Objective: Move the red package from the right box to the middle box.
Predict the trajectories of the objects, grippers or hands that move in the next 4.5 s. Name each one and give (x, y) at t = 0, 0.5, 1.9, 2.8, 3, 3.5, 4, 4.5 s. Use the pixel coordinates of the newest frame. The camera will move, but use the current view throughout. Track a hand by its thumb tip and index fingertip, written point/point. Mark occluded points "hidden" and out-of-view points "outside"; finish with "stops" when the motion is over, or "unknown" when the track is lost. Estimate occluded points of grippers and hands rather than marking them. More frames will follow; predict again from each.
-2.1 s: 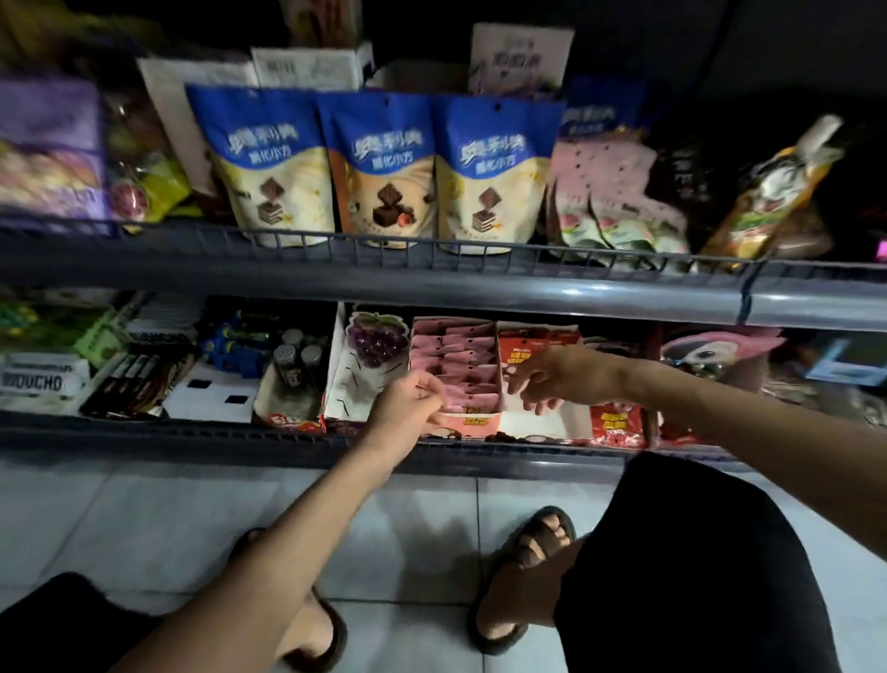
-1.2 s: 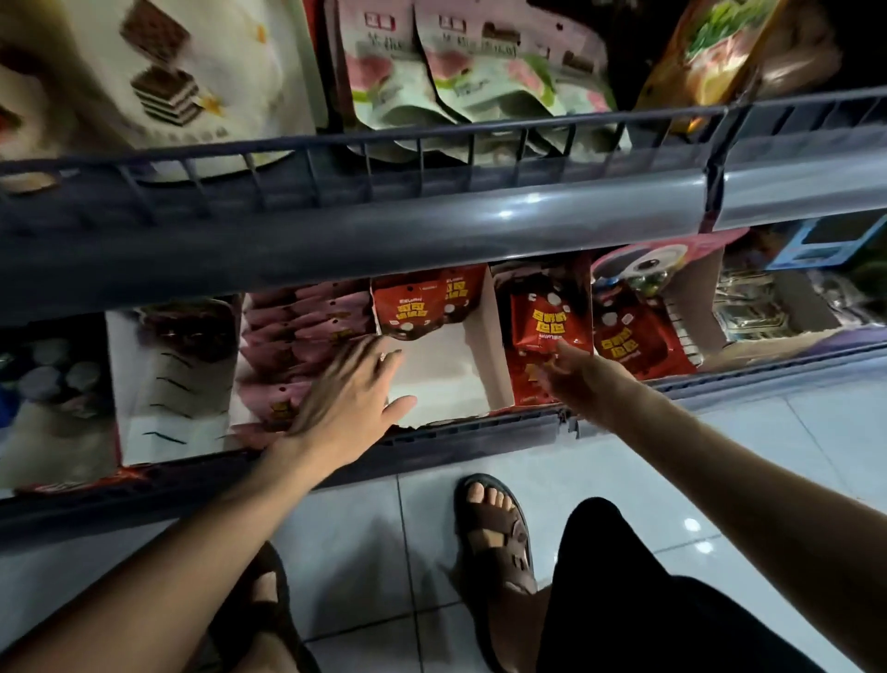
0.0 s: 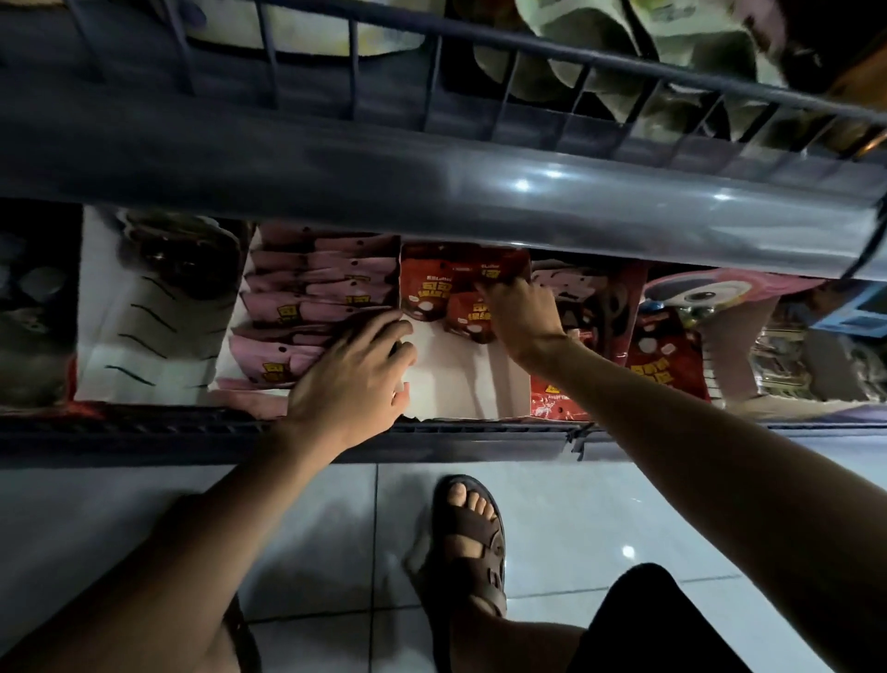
red snack pouch: (474, 314) (474, 297) (498, 297) stops
red snack pouch: (553, 397) (553, 397) (561, 383) (480, 357) (462, 360) (432, 302) (424, 303) (435, 304)
left hand: (399, 382)/(400, 357) (400, 386)/(402, 360) (391, 396)/(397, 385) (396, 393)/(400, 383) (396, 390)/(399, 381) stops
right hand: (486, 302)/(483, 289) (491, 281)/(491, 282) (574, 390)/(607, 386) (490, 342)/(480, 312) (463, 353)/(452, 324) (444, 292)/(446, 290) (439, 285)/(432, 274) (563, 361)/(581, 348)

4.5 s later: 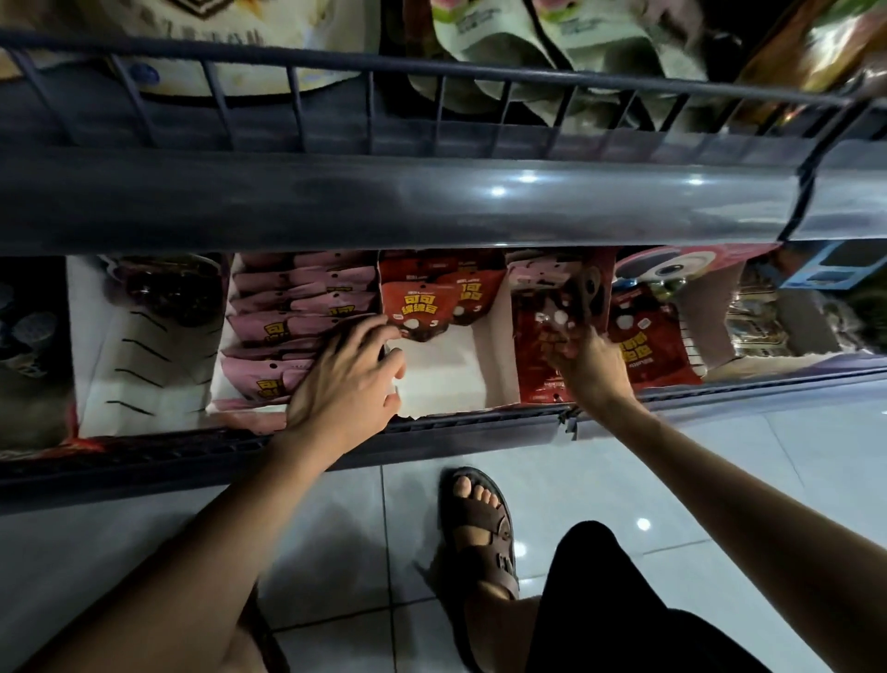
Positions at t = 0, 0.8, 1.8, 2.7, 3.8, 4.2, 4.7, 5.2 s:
red snack pouch: (546, 337) (541, 333) (448, 342) (452, 313) (469, 305) stops
red snack pouch: hidden hidden (552, 334) hidden (539, 339) (578, 321) (429, 324) (410, 330)
right hand: (547, 347)/(563, 332) (559, 348)/(588, 337) (455, 335)/(439, 314) (460, 299)/(461, 282) (533, 352)/(547, 350) (601, 338)/(607, 326) (449, 318)/(440, 301) (431, 313)/(421, 308)

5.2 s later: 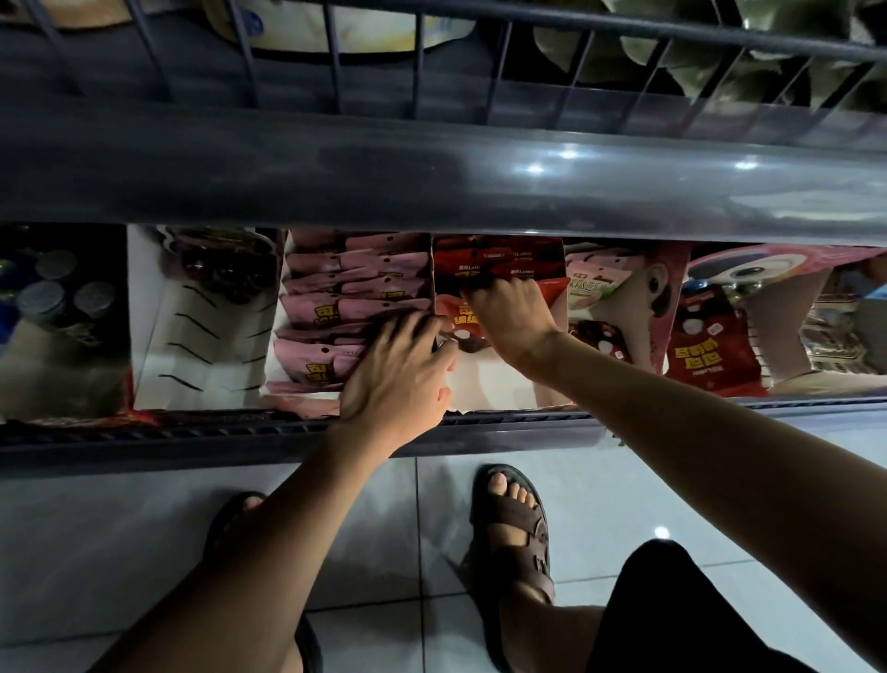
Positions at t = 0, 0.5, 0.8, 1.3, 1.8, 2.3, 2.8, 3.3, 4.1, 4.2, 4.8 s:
red snack pouch: (464, 322) (484, 325) stops
red snack pouch: (600, 340) (600, 340) (600, 340) (617, 360) (629, 344) (682, 328) (566, 354) (537, 365) (523, 328) (525, 329) (558, 323)
right hand: (484, 305)/(473, 299) (570, 306)/(574, 293) (602, 382)/(626, 370) (581, 386)/(623, 362) (603, 371)/(613, 368) (685, 329)/(653, 311) (547, 344)/(539, 301) (537, 350)/(526, 328) (518, 323)/(528, 298) (520, 324)/(529, 294) (712, 360)/(777, 330)

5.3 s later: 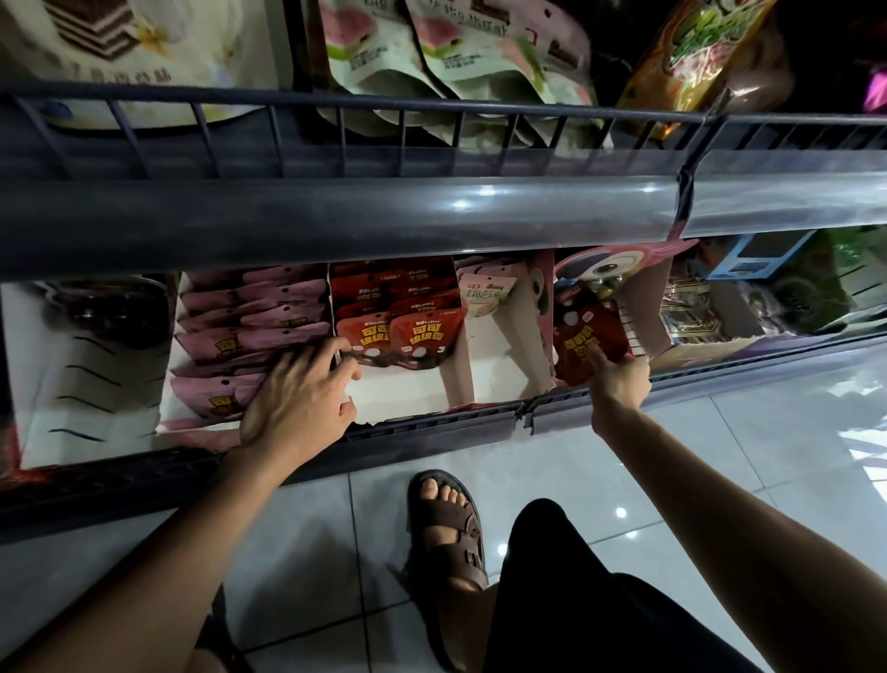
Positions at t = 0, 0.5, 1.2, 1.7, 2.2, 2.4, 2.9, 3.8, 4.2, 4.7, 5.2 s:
red snack pouch: (586, 337) (452, 350) (369, 354) stops
red snack pouch: hidden (591, 345) (591, 345) (591, 345) (586, 339) (587, 342) (589, 342) (414, 359) stops
right hand: (601, 346)/(610, 349) (486, 336)/(486, 330) (373, 334)/(369, 332) (375, 345)/(372, 319) (576, 357)/(621, 338) (580, 363)/(623, 342) (584, 365)/(628, 348) (408, 346)/(403, 320) (420, 355)/(408, 327) (419, 345)/(420, 331) (426, 343)/(430, 330)

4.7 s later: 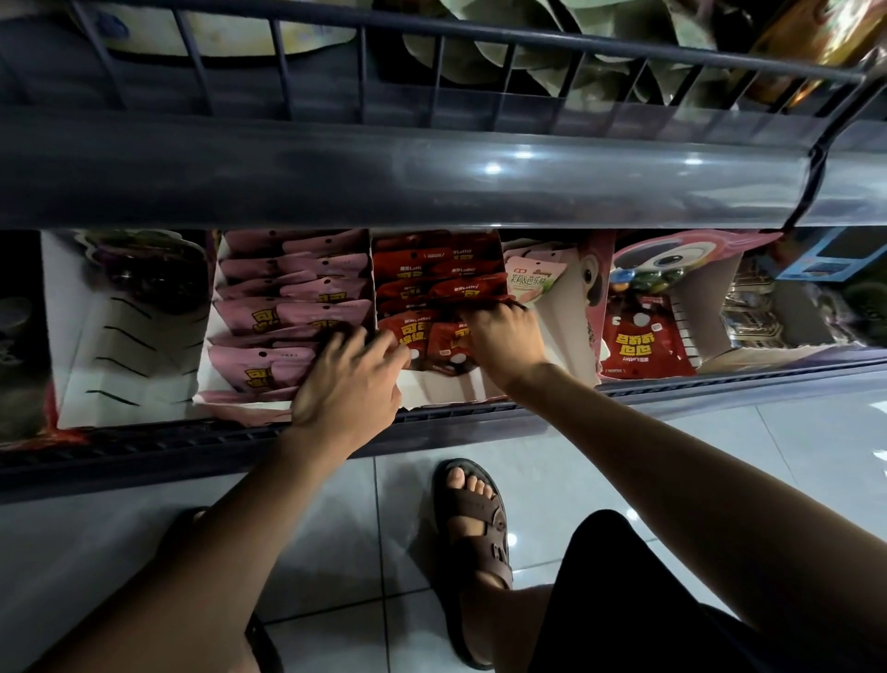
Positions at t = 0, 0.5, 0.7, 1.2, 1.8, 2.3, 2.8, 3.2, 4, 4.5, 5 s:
red snack pouch: (453, 343) (464, 343) (464, 343) (491, 331) stops
red snack pouch: (640, 343) (640, 343) (640, 343) (640, 343) (641, 336) (680, 324) (463, 349) (424, 353) (415, 357) stops
right hand: (461, 330)/(463, 315) (470, 328)/(474, 315) (467, 327)/(473, 313) (583, 314)/(602, 298) (632, 347)/(652, 339) (693, 339)/(691, 340) (477, 336)/(477, 315) (427, 339)/(417, 316) (418, 333)/(412, 325) (541, 326)/(546, 308) (624, 364)/(684, 342)

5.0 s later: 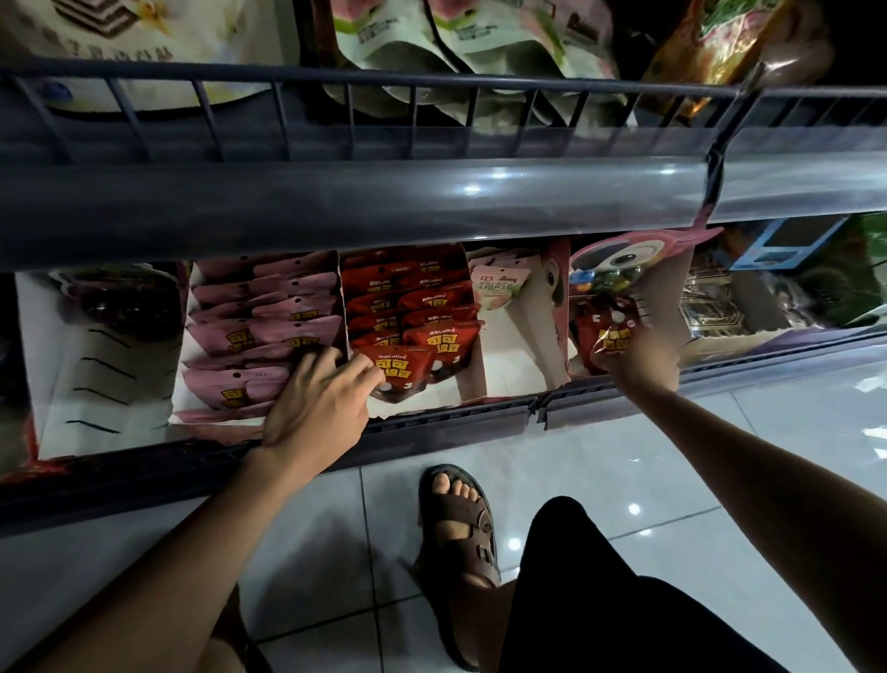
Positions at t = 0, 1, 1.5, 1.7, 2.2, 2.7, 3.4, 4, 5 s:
red snack pouch: (607, 334) (541, 348) (431, 378) (427, 376) (425, 379) (450, 380) stops
red snack pouch: hidden hidden (603, 352) (603, 352) (603, 352) (603, 352) (603, 338) (642, 372) (340, 399)
left hand: (355, 400)/(369, 378) (356, 405)/(376, 371) (356, 404)/(368, 366) (357, 403)/(367, 366) (354, 404)/(365, 376) (355, 404)/(364, 380) (358, 400)/(365, 379) (353, 404)/(363, 372) (357, 399)/(344, 357)
right hand: (593, 360)/(648, 335) (569, 325)/(565, 312) (438, 358)/(417, 337) (430, 355)/(426, 341) (439, 363)/(434, 339) (562, 327)/(587, 315) (609, 361)/(647, 347) (629, 339)/(625, 330) (386, 381)/(377, 359)

